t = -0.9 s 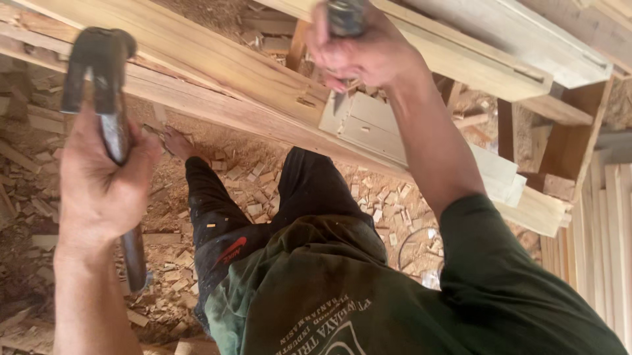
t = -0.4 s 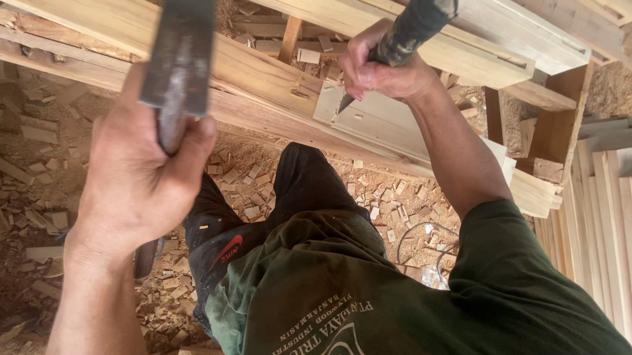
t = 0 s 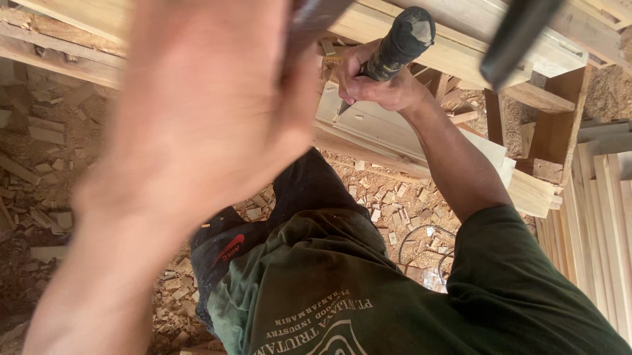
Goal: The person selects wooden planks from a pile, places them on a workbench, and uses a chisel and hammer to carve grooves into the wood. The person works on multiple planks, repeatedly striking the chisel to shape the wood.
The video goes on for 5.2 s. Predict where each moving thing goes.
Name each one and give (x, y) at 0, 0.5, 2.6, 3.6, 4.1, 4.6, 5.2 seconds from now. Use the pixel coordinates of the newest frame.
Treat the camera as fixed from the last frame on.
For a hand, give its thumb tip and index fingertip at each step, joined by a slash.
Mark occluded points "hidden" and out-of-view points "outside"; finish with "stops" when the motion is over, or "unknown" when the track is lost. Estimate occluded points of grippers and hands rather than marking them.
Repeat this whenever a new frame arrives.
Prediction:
metal claw hammer: (316, 20) (365, 27) hidden (321, 77) (315, 67) (306, 86) (277, 68)
chisel with black handle: (383, 63) (386, 67) (417, 31) (443, 149) (441, 126) (458, 123) (412, 125)
short pale plank with tenons: (407, 134) (407, 134) (407, 134) (413, 149) (411, 109) (408, 115) (389, 116)
left hand: (304, 60)/(315, 20) (314, 63)/outside (397, 5)/outside (320, 96)/(312, 85) (316, 91)/(308, 81) (313, 108)/(310, 100) (291, 84)/(294, 79)
right hand: (349, 90)/(364, 92) (356, 79)/(365, 84) (371, 43)/(365, 37) (412, 179)/(427, 124) (412, 135)/(426, 97) (429, 142)/(441, 105) (394, 126)/(396, 103)

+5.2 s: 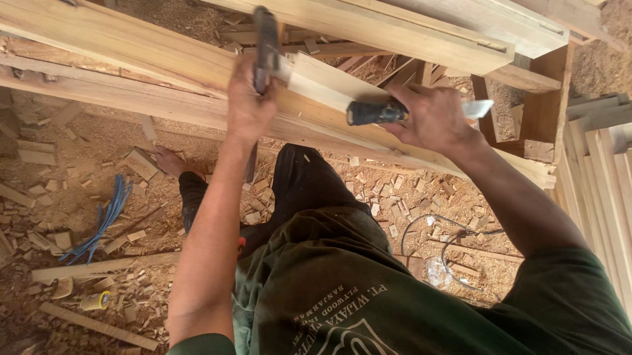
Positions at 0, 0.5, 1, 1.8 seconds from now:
metal claw hammer: (264, 64) (186, 87) (153, 104) (107, 45)
chisel with black handle: (405, 112) (424, 121) (297, 14) (233, 26)
short pale plank with tenons: (380, 104) (389, 116) stops
left hand: (279, 80)/(282, 74) (209, 101)/(205, 94) (187, 123)/(183, 120) (121, 67)/(117, 73)
right hand: (386, 115)/(387, 92) (399, 130)/(400, 101) outside (225, 1)/(205, 12)

